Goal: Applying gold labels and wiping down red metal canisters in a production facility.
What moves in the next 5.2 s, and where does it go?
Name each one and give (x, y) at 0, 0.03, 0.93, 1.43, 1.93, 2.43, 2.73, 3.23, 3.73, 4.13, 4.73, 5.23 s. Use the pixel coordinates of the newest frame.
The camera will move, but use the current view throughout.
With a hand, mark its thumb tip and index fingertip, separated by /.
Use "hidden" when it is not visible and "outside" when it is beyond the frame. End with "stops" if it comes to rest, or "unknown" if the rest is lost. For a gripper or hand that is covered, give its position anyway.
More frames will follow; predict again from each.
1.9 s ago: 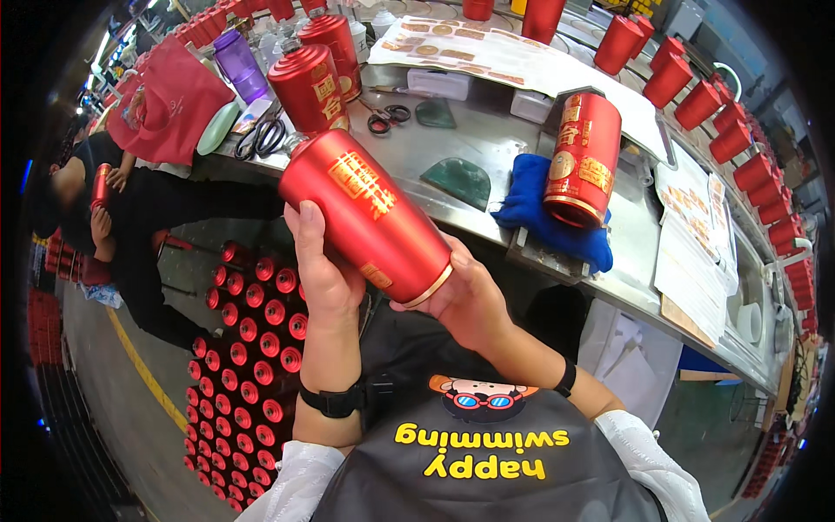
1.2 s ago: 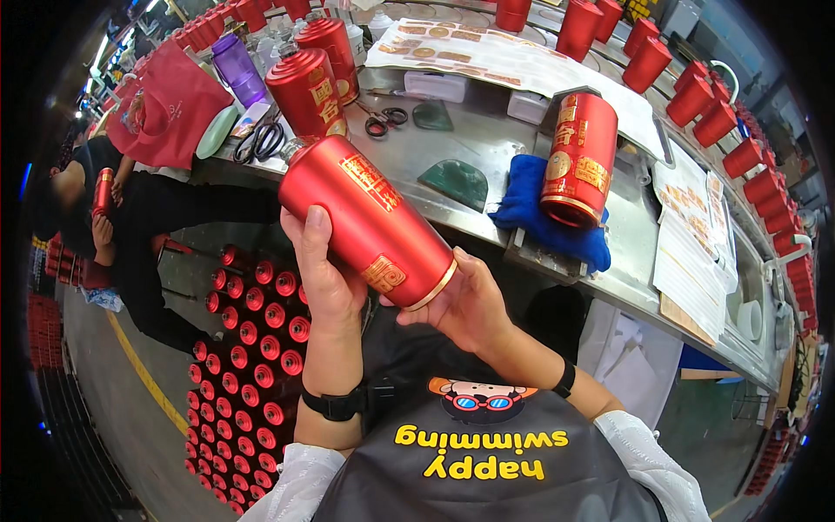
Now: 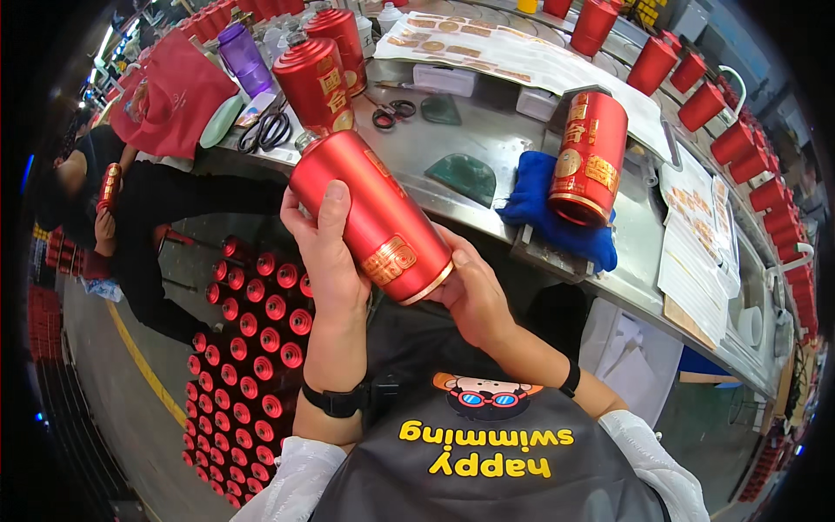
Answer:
red bottle with gold labels: (372, 217) (371, 217) (374, 223) (375, 226) (377, 228) (376, 232) (373, 236) (381, 239) (394, 236) (390, 238) (389, 239) (385, 242)
left hand: (332, 182)/(315, 173) (333, 182)/(314, 173) (299, 189)/(304, 184) (301, 191)/(303, 183) (308, 191)/(305, 173) (313, 191)/(304, 179) (324, 190)/(302, 179) (305, 194)/(309, 178) (311, 203)/(318, 182) (309, 202)/(328, 183) (305, 200)/(339, 183) (306, 195)/(331, 184)
right hand: (459, 246)/(426, 226) (458, 247)/(427, 226) (457, 258)/(421, 236) (461, 250)/(418, 250) (465, 250)/(405, 253) (465, 253)/(406, 254) (462, 259)/(414, 252) (458, 268)/(418, 248) (475, 255)/(415, 261) (471, 253)/(409, 262) (465, 253)/(405, 266) (458, 256)/(401, 269)

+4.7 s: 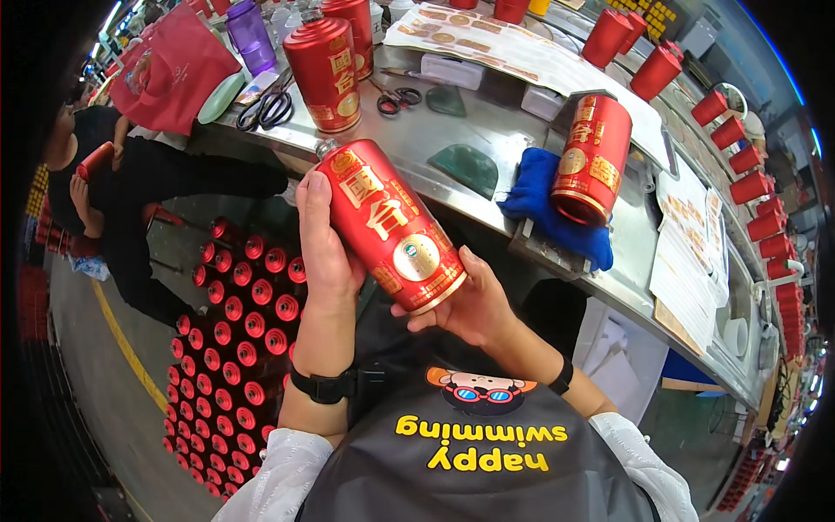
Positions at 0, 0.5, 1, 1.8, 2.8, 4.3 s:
red bottle with gold labels: (389, 224) (385, 226) (378, 223) (384, 222) (397, 260) (426, 324)
left hand: (306, 179)/(342, 164) (308, 172)/(334, 164) (312, 173)/(320, 162) (313, 173)/(323, 165) (353, 198)/(360, 189) (424, 268)/(410, 259)
right hand: (465, 243)/(402, 253) (458, 246)/(398, 256) (454, 250)/(418, 235) (461, 260)/(413, 238) (437, 309)/(414, 253) (454, 351)/(436, 277)

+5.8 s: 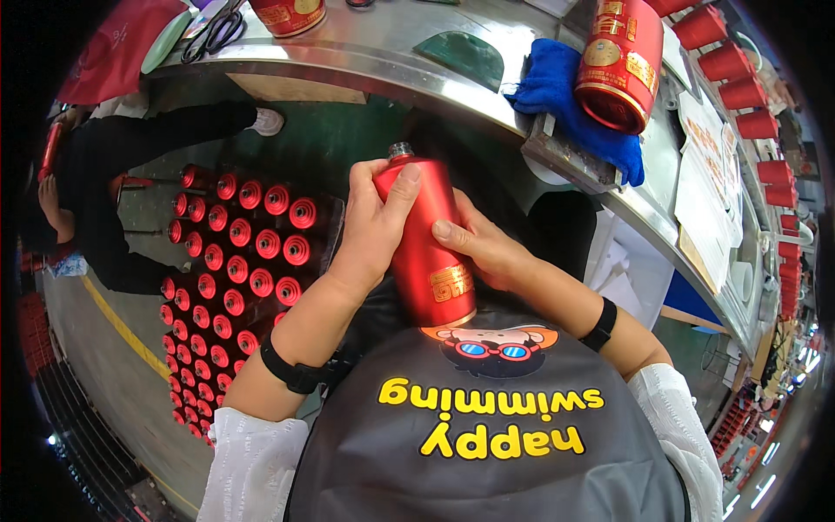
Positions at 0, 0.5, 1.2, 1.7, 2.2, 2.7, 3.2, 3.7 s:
red bottle with gold labels: (425, 241) (419, 232) (410, 244) (409, 244) (412, 239) (414, 232) (415, 228) (383, 222)
small grey wiping cloth: hidden (416, 246) (415, 292) (401, 298) (346, 234) hidden hidden hidden
left hand: (412, 170)/(394, 167) (418, 278)/(422, 248) (403, 313)/(430, 298) (390, 317)/(414, 305) (353, 258)/(339, 223) (364, 202)/(402, 193) (368, 198)/(406, 189) (327, 187)/(392, 176)
right hand: (437, 222)/(425, 189) (432, 213)/(416, 194) (411, 232)/(408, 203) (410, 228)/(407, 201) (417, 222)/(408, 193) (425, 212)/(411, 188) (426, 205)/(411, 187) (448, 155)/(445, 126)

